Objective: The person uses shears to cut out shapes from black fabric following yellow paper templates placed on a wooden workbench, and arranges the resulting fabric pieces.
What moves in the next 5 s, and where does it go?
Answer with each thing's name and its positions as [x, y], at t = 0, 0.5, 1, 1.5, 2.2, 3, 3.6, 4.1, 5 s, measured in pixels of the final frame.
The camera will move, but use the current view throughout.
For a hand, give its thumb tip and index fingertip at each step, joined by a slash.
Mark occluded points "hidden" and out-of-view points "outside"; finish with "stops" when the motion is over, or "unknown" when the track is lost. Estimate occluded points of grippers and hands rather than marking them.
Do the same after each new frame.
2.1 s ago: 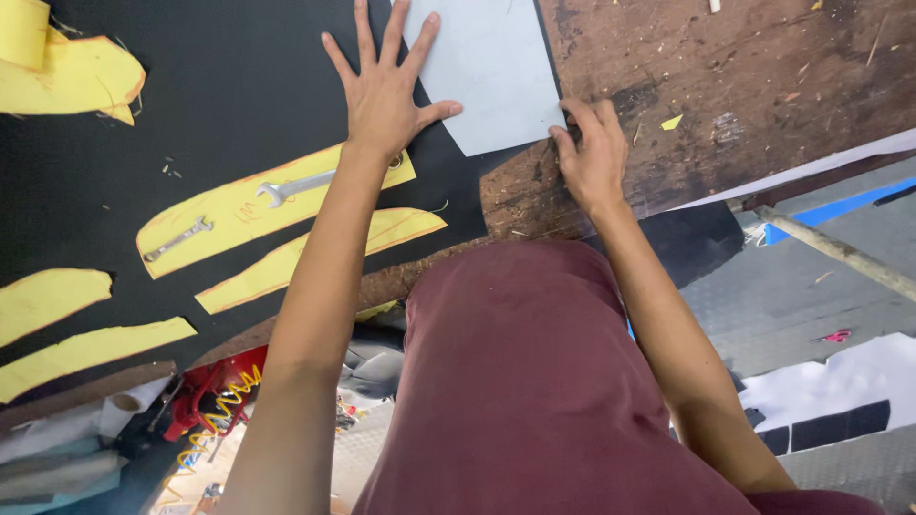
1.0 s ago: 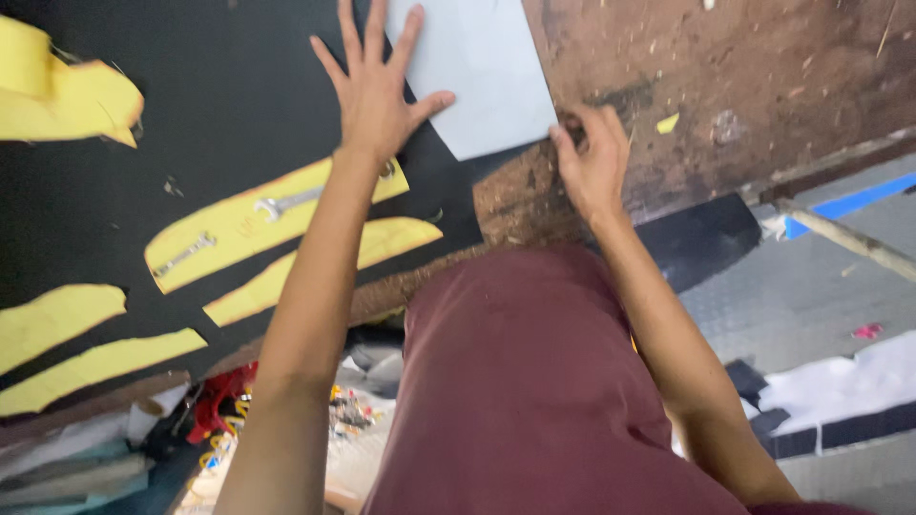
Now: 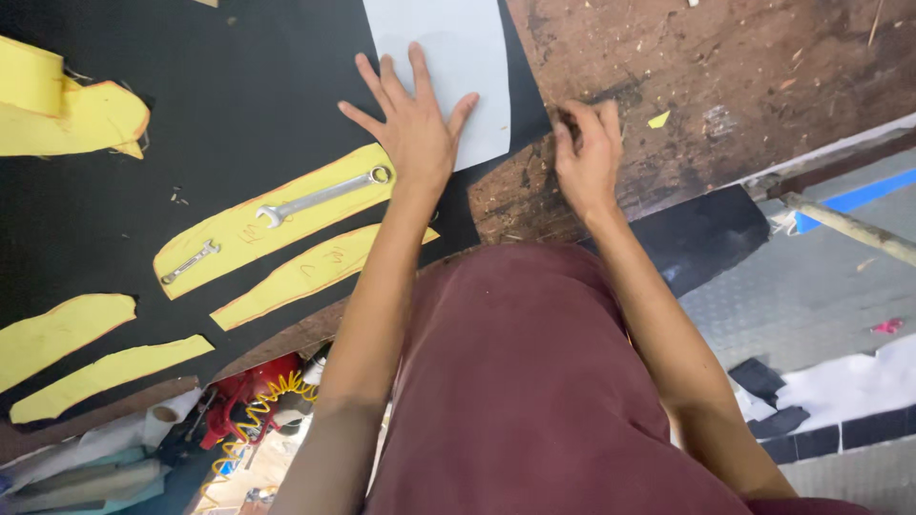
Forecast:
pale blue-white paper template: [447, 64] [458, 69] [457, 71] [460, 75] [464, 77] [468, 79] [469, 81] [471, 74] [403, 26]
left hand: [471, 102]/[410, 43] [479, 118]/[406, 47] [443, 127]/[397, 37] [446, 131]/[398, 42] [439, 124]/[383, 44] [433, 126]/[382, 52] [433, 129]/[383, 52] [432, 125]/[376, 47] [373, 229]/[358, 206]
right hand: [562, 124]/[566, 102] [539, 136]/[550, 100] [529, 139]/[529, 109] [546, 121]/[548, 98] [530, 133]/[544, 102] [529, 132]/[547, 100] [549, 126]/[555, 108] [555, 125]/[560, 110] outside

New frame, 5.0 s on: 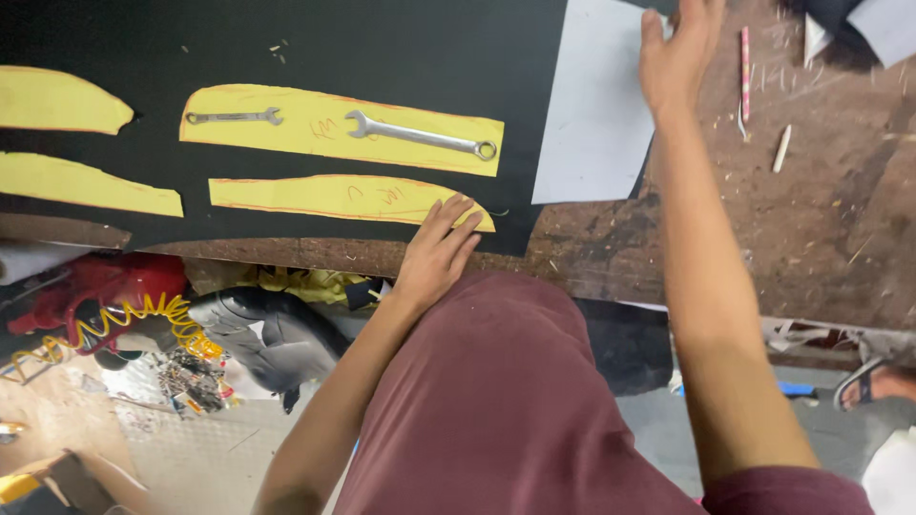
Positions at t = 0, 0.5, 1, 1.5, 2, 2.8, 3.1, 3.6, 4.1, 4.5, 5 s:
flat dark metal blade: hidden hidden [549, 6] [519, 72] [505, 122] [505, 122] [505, 122] [505, 122] hidden hidden hidden
small wrench: [233, 117] [233, 117] [233, 117] [233, 117] [233, 117] [241, 167] [240, 175] [72, 225] [39, 240] [34, 217] [34, 217]
left hand: [476, 240]/[478, 215] [347, 291]/[344, 276] [349, 284]/[346, 270] [342, 284]/[339, 270] [269, 278]/[261, 263] [156, 302]/[144, 294] [99, 313]/[88, 305] [14, 263]/outside [96, 255]/[27, 241] [87, 251]/[11, 246] [150, 230]/[131, 211]

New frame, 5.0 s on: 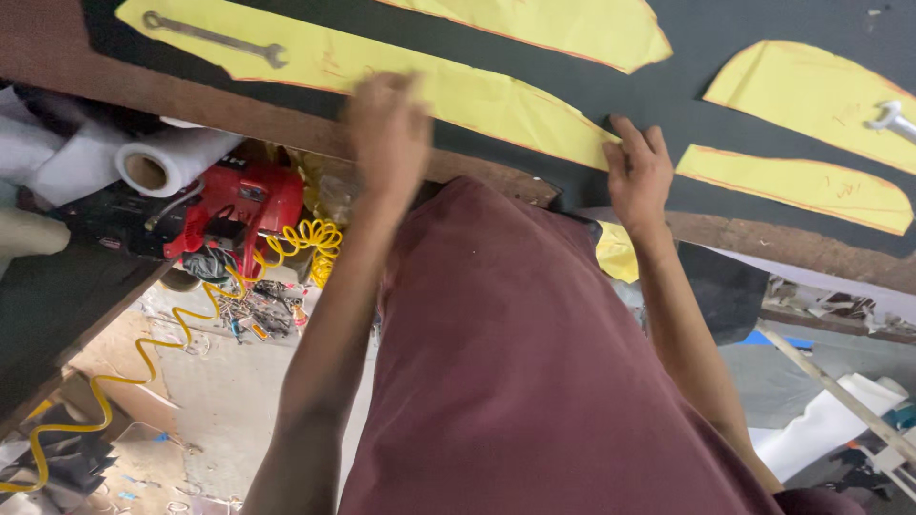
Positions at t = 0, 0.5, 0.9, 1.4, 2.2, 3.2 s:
large silver wrench: [899, 123] [899, 123] [882, 100] [835, 88] [547, 106] [547, 106]
left hand: [422, 110]/[416, 73] [607, 154]/[614, 130] [618, 154]/[613, 121] [593, 161]/[600, 134] [572, 161]/[581, 132] [546, 148]/[566, 117]
right hand: [609, 147]/[617, 119] [675, 134]/[683, 106] [867, 125]/[892, 91] [817, 98]/[821, 79] [570, 66]/[567, 55] [691, 107]/[695, 88]

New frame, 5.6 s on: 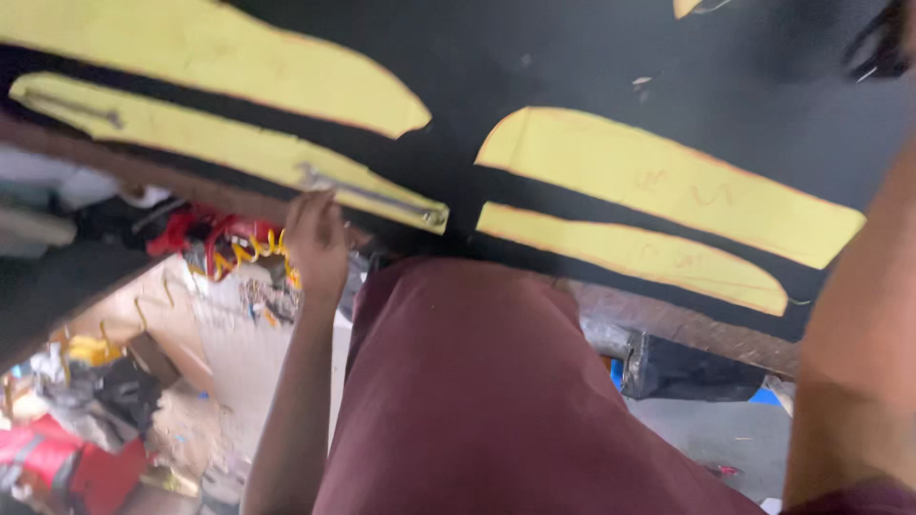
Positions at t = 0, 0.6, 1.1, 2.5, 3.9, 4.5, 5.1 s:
black-handled shears: hidden [805, 27] [678, 139] [448, 280] [509, 295] [540, 204] [520, 189]
left hand: [329, 200]/[330, 183] [319, 205]/[320, 190] [414, 230]/[419, 189] [381, 240]/[415, 216] [402, 232]/[427, 212] [439, 211]/[446, 198] [431, 193]/[441, 192]

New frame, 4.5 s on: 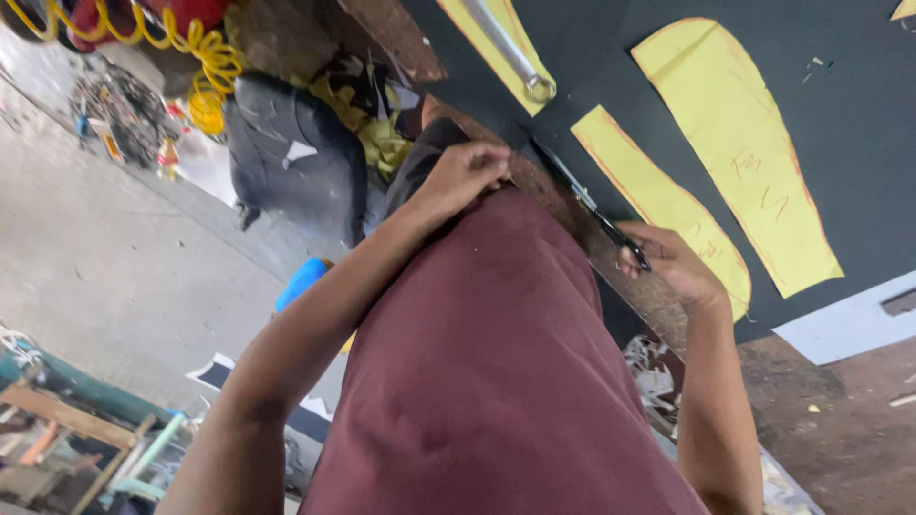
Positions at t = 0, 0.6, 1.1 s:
black-handled shears: [587, 203] [578, 180] [565, 175]
left hand: [503, 165]/[507, 156] [505, 144]/[510, 147] [508, 151]/[514, 155]
right hand: [626, 257]/[614, 229] [626, 242]/[606, 213] [608, 235]/[590, 209]

